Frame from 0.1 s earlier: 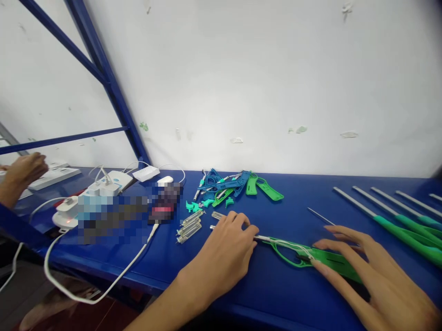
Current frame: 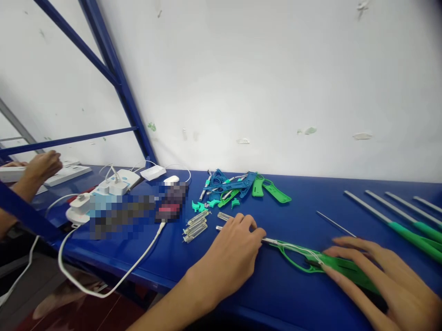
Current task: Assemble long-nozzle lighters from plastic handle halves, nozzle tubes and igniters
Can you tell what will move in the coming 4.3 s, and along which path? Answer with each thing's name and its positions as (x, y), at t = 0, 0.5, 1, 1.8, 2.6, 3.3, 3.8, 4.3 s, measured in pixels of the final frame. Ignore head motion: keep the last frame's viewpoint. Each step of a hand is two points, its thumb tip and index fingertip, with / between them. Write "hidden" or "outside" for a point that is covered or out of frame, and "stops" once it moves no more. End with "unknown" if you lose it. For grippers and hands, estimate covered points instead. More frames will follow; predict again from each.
left hand: (257, 240)/(265, 241) (256, 244)/(268, 241) (254, 242)/(260, 246) (259, 241)/(277, 251) (254, 241)/(275, 250) (248, 245)/(276, 248) stops

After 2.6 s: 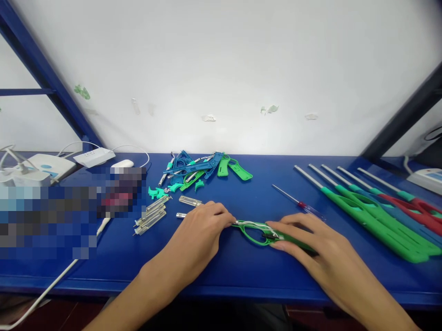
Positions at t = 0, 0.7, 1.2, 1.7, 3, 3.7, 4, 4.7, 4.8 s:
left hand: (216, 222)/(236, 227) (209, 227)/(237, 225) (207, 227)/(236, 225) (208, 225)/(236, 226) (214, 225)/(245, 220) (214, 221)/(240, 222) (214, 222)/(239, 223) (216, 223)/(235, 230) (216, 224)/(236, 231)

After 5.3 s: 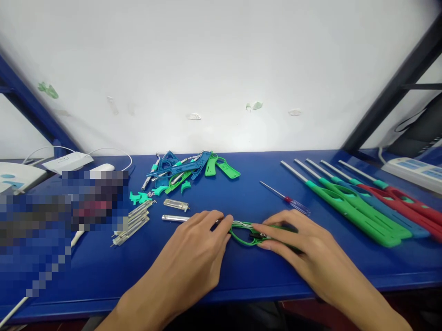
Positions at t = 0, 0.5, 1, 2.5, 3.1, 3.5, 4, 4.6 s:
left hand: (222, 231)/(235, 221) (227, 240)/(235, 234) (229, 241)/(235, 235) (230, 240)/(238, 223) (230, 238)/(234, 234) stops
right hand: (264, 241)/(250, 229) (264, 241)/(257, 231) (264, 239)/(254, 230) (266, 237)/(249, 225) (266, 238)/(251, 222) (269, 239)/(249, 229) (273, 238)/(250, 229) (268, 240)/(250, 226)

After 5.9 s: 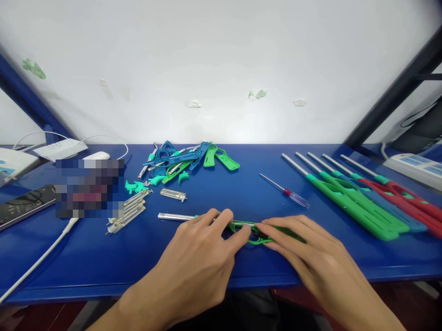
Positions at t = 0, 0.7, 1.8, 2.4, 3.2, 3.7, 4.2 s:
left hand: (226, 244)/(246, 234) (225, 242)/(245, 230) (229, 242)/(246, 230) (224, 244)/(245, 230) (227, 244)/(245, 241) (225, 246)/(248, 235) (139, 172)/(154, 170)
right hand: (273, 244)/(255, 227) (274, 244)/(257, 230) (273, 246)/(257, 228) (272, 248)/(256, 230) (273, 244)/(263, 225) (282, 239)/(276, 219) (294, 219)/(293, 199)

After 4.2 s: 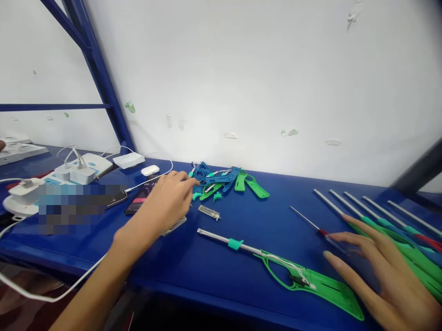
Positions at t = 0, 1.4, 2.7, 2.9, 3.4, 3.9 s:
small clear fuel tank: (209, 212) (209, 212) (227, 197) (235, 201) stops
left hand: (191, 188)/(198, 187) (180, 197)/(180, 195) (179, 196)/(185, 201) (175, 193)/(184, 198) (190, 195)/(189, 188) (191, 191)/(191, 183)
right hand: (333, 262)/(331, 239) (287, 185)/(284, 182) (229, 194)/(233, 196) (230, 192)/(230, 195) stops

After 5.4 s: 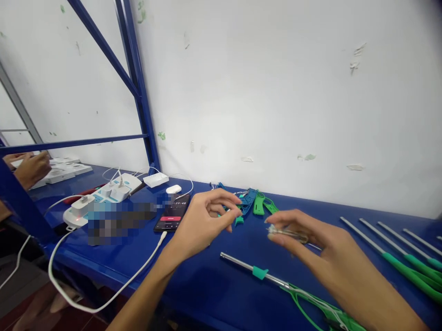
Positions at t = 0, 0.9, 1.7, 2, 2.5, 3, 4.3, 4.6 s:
small clear fuel tank: (287, 234) (295, 240) (296, 239) (296, 239) (296, 238) (295, 238) (298, 239) (294, 241)
left hand: (243, 212)/(242, 209) (276, 224)/(275, 229) (280, 230)/(281, 230) (280, 231)/(280, 233) (279, 231)/(272, 235) (275, 223)/(268, 229) stops
right hand: (271, 231)/(268, 223) (285, 237)/(279, 234) (287, 238)/(280, 234) (286, 238)/(279, 234) (287, 241)/(281, 233) (285, 239)/(280, 233) (288, 237)/(282, 227) (286, 241)/(279, 230)

